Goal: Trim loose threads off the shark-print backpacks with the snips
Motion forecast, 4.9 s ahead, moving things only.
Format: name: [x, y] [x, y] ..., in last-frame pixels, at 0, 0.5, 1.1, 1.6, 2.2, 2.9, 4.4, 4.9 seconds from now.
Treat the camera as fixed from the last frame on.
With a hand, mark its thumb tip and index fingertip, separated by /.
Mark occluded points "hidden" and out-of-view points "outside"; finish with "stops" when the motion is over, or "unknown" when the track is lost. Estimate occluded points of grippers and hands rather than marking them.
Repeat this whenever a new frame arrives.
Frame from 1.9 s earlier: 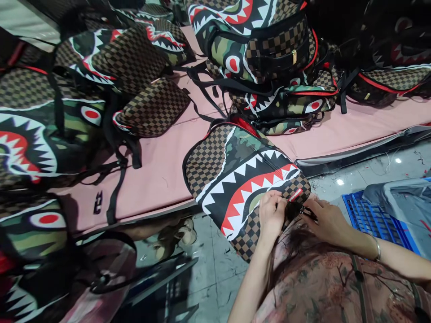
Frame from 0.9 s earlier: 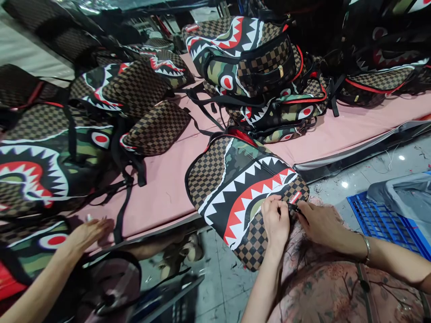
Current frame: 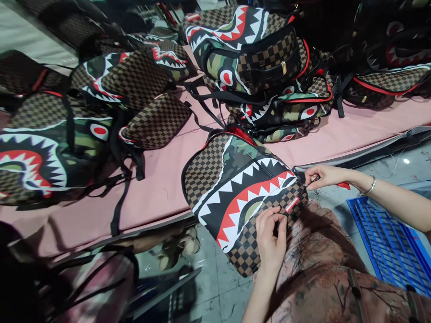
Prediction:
shark-print checkered backpack: [242, 199] [242, 198] [243, 197] [241, 197] [240, 198] [237, 200] [249, 205] [231, 209]
red-handled thread snips: [315, 178] [312, 177] [309, 176] [308, 179] [303, 184] [301, 188] [294, 169] [294, 178]
left hand: [282, 221]/[284, 219] [282, 221]/[284, 220] [279, 222]/[280, 221] [275, 222]/[276, 222] [271, 224]/[272, 223] [263, 226]/[265, 225] [223, 235]/[198, 232] [196, 250]/[186, 241]
right hand: [308, 192]/[309, 188] [307, 191]/[306, 189] [305, 193]/[305, 189] [304, 193]/[305, 189] [296, 201]/[298, 198] [294, 204]/[297, 199] [288, 170]/[287, 174] [286, 188]/[290, 178]

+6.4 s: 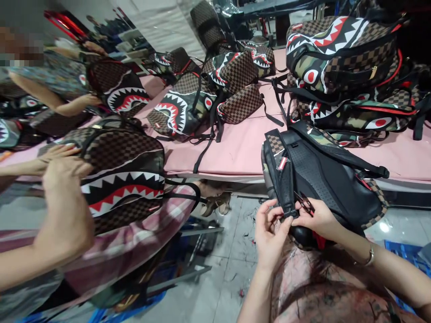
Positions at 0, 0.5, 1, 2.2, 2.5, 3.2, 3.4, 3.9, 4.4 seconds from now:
red-handled thread snips: [308, 208] [307, 203] [301, 208] [293, 201] [289, 189] [284, 200] [278, 203] [279, 202] [284, 204]
left hand: [289, 219]/[275, 203] [278, 211]/[279, 215] [280, 213]/[282, 216] [275, 220]/[266, 213] [287, 216]/[267, 206] [262, 212]/[266, 209] [266, 213]/[269, 208] [268, 214]/[269, 209] [275, 213]/[271, 208]
right hand: [288, 221]/[295, 215] [308, 206]/[301, 202] [307, 206]/[306, 210] [295, 199]/[292, 201] [272, 192]/[280, 196] [287, 201]/[282, 197] [285, 204]/[280, 200] [287, 204]/[282, 201] [290, 204]/[285, 201]

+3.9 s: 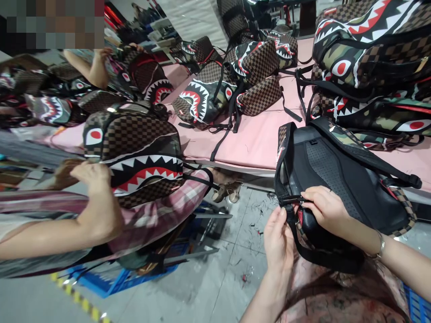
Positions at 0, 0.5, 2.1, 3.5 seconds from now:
shark-print checkered backpack: [342, 188] [344, 189] [347, 190] [329, 191]
red-handled thread snips: [298, 199] [303, 202] [307, 197] [341, 207]
left hand: [287, 210]/[286, 204] [293, 210]/[289, 204] [280, 203]/[279, 199] [286, 218]/[297, 223]
right hand: [306, 203]/[301, 198] [309, 203]/[304, 199] [304, 196]/[301, 193] [342, 216]/[337, 200]

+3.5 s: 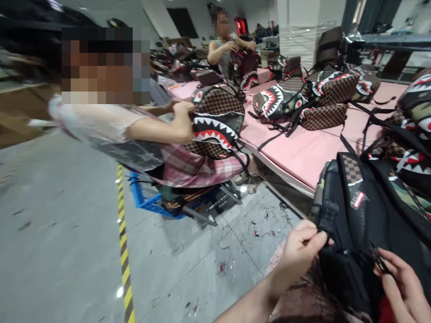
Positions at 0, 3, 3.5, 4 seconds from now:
shark-print checkered backpack: [377, 238] hidden [357, 215] [380, 232]
red-handled thread snips: [381, 264] hidden hidden [383, 292]

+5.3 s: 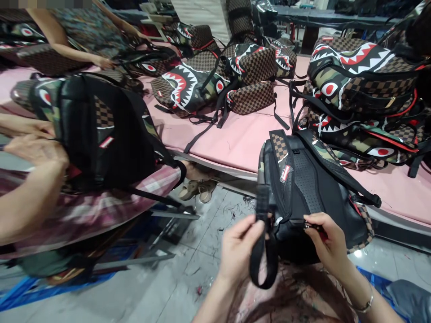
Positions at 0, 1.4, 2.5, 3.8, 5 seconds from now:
red-handled thread snips: [312, 226] [291, 184] [275, 209] [278, 216] [282, 217]
left hand: [259, 221]/[262, 221] [250, 204]/[256, 201] [243, 205]/[245, 193] [249, 215]/[254, 221] [268, 220]/[266, 220]
right hand: [309, 228]/[305, 220] [280, 169]/[290, 176] [259, 215]/[257, 212] [260, 223]/[269, 218] [287, 220]/[281, 211]

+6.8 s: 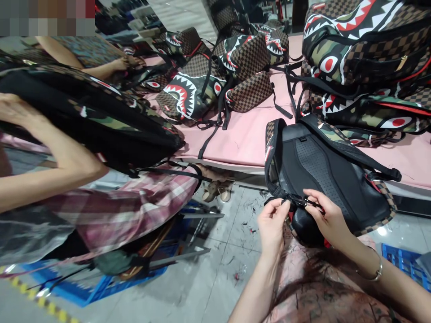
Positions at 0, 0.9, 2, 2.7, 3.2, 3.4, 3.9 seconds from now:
shark-print checkered backpack: [327, 179] [327, 179] [318, 181] stops
red-handled thread snips: [312, 205] [316, 208] [305, 174] [302, 172] stops
left hand: [288, 204]/[285, 205] [292, 212]/[292, 212] [289, 179]/[288, 172] [293, 176]/[292, 169] stops
right hand: [310, 205]/[304, 197] [310, 204]/[305, 205] [310, 177]/[305, 171] [307, 174]/[301, 169] stops

